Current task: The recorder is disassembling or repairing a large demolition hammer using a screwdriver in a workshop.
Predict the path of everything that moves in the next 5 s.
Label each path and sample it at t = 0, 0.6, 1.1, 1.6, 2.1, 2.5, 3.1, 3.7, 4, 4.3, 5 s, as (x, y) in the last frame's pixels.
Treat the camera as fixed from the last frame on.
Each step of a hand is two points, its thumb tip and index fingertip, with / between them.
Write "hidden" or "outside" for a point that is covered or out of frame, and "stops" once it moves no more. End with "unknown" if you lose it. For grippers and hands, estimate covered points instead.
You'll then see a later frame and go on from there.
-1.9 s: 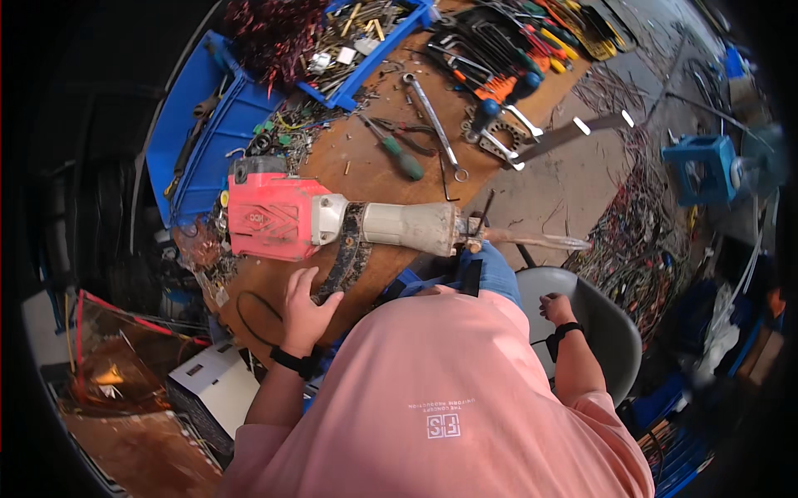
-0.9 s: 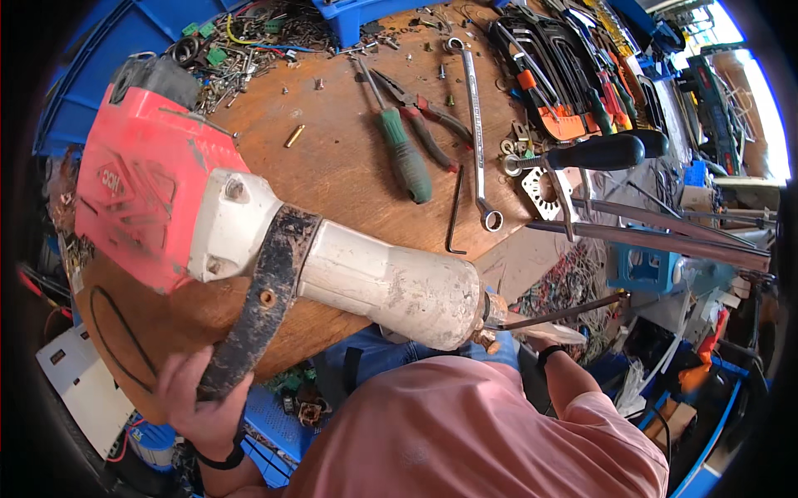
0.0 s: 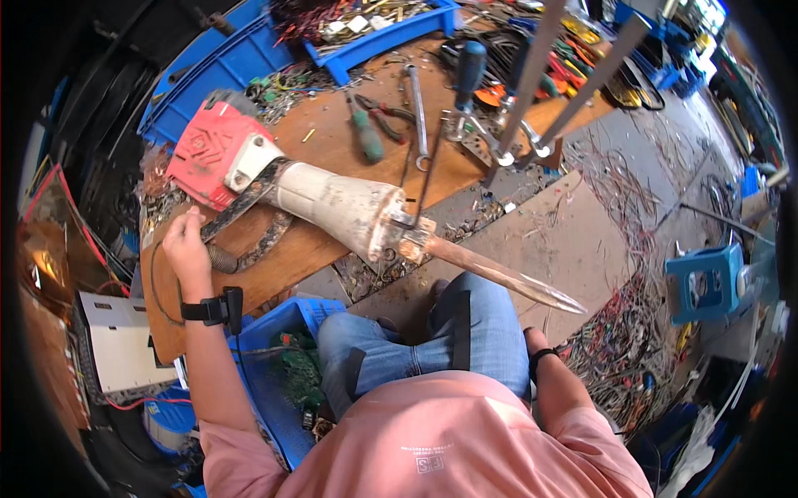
left hand: (193, 209)/(200, 221) (181, 208)/(190, 219) (174, 209)/(183, 219) (182, 215)/(192, 224) (184, 213)/(194, 221) (180, 213)/(190, 224) (179, 212)/(190, 226) (190, 210)/(198, 223) stops

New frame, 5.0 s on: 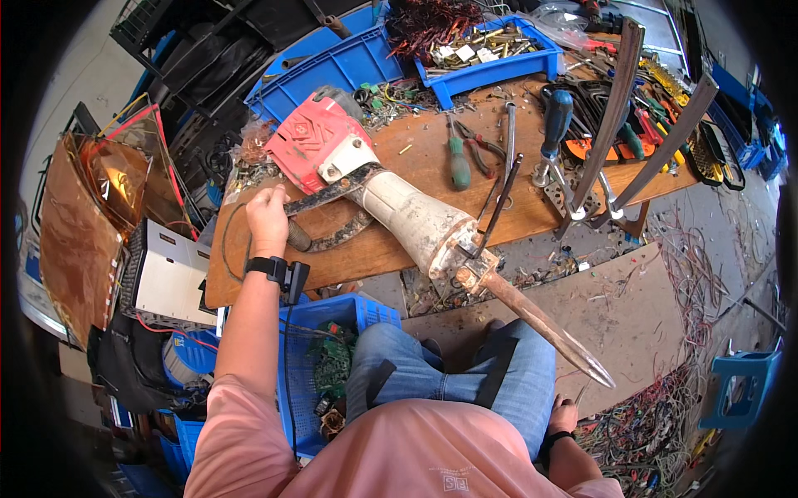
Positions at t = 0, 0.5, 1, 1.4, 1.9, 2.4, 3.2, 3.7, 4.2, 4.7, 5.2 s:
left hand: (278, 187)/(284, 200) (280, 187)/(284, 202) (277, 186)/(282, 200) (277, 185)/(281, 196) (264, 190)/(270, 202) (262, 192)/(267, 202) (277, 188)/(282, 200) stops

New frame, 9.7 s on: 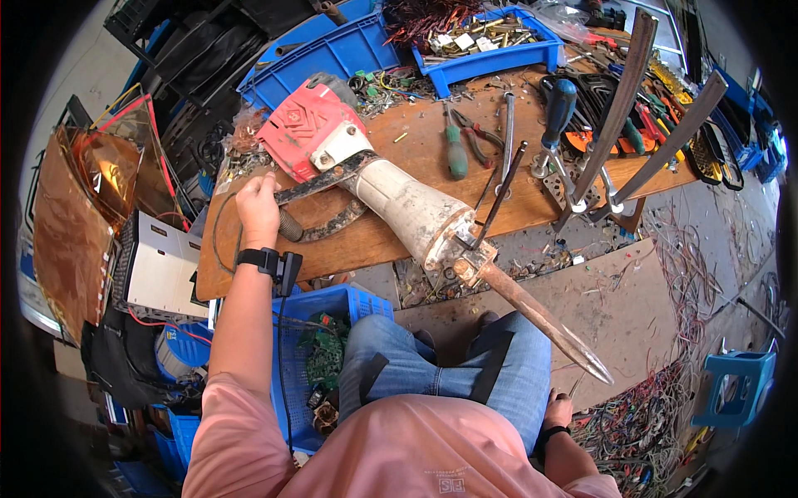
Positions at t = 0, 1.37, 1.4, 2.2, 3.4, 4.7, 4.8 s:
left hand: (271, 173)/(276, 190) (266, 174)/(273, 187) (266, 174)/(273, 186) (250, 172)/(257, 183) (282, 174)/(283, 193) (285, 171)/(287, 189) (287, 170)/(288, 188)
right hand: (555, 390)/(555, 401) (554, 391)/(553, 401) (554, 391)/(553, 402) (550, 390)/(549, 401) (561, 387)/(563, 398) (563, 388)/(566, 385) (551, 404)/(554, 397)

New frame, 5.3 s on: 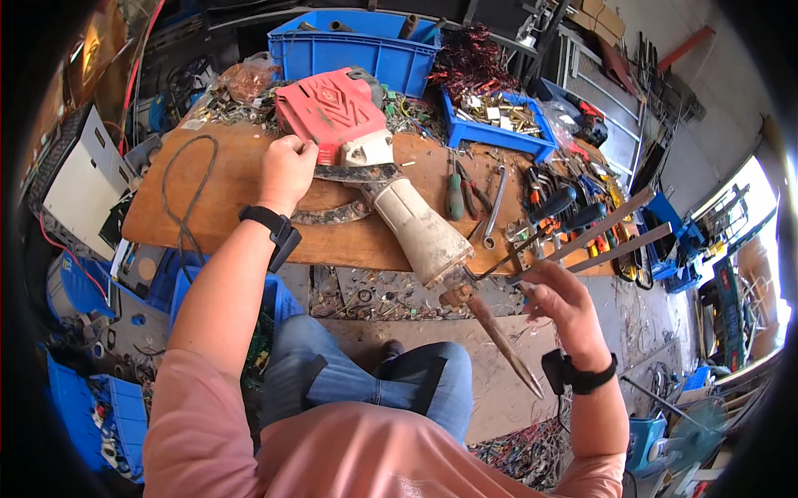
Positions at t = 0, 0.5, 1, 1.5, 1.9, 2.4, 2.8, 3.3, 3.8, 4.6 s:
long black L-shaped hex key: (510, 255) (506, 260) (503, 259) (528, 265) (609, 333) (620, 348) (496, 198) (396, 132) (427, 127) (432, 138)
left hand: (311, 143)/(302, 159) (313, 142)/(304, 159) (313, 141)/(301, 157) (314, 140)/(305, 158) (300, 142)/(284, 158) (315, 142)/(303, 157) (308, 146)/(299, 161) (317, 146)/(309, 161) stops
right hand: (540, 292)/(535, 271) (523, 239)/(502, 251) (517, 238)/(503, 260) (539, 245)/(522, 266) (592, 341)/(592, 338) (631, 347)/(622, 351) (505, 198)/(504, 209) (401, 112)/(401, 126) (439, 103)/(436, 117) (449, 120)/(442, 127)

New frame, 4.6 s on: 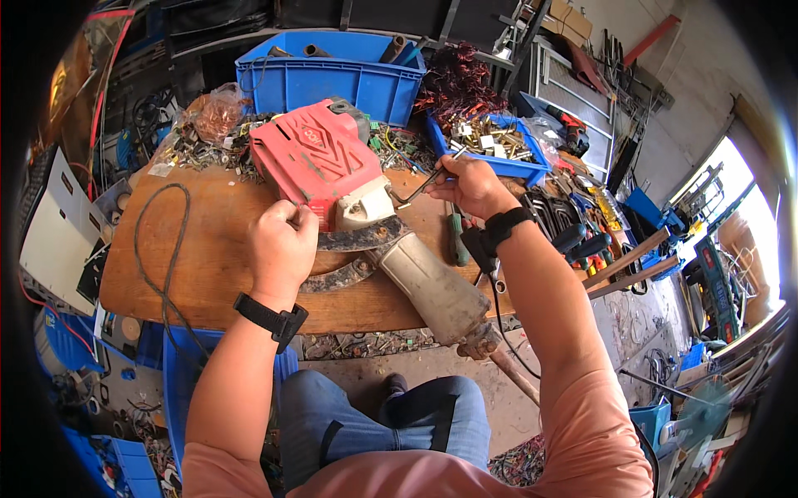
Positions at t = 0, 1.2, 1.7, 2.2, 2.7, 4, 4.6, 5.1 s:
long black L-shaped hex key: (430, 179) (383, 180) (432, 188) (485, 198) (573, 286) (463, 435) (481, 435) (469, 413)
left hand: (305, 208)/(300, 225) (308, 207)/(295, 227) (308, 209)/(296, 228) (309, 206)/(297, 227) (302, 209)/(290, 228) (268, 185)/(257, 196) (330, 201)/(317, 216) (274, 454)/(265, 450)
right hand: (446, 156)/(438, 165) (395, 202)/(394, 196) (391, 192)/(398, 189) (489, 184)/(485, 196) (571, 270)/(555, 277) (459, 444)/(453, 447) (467, 442)/(467, 445) (455, 416)/(454, 417)

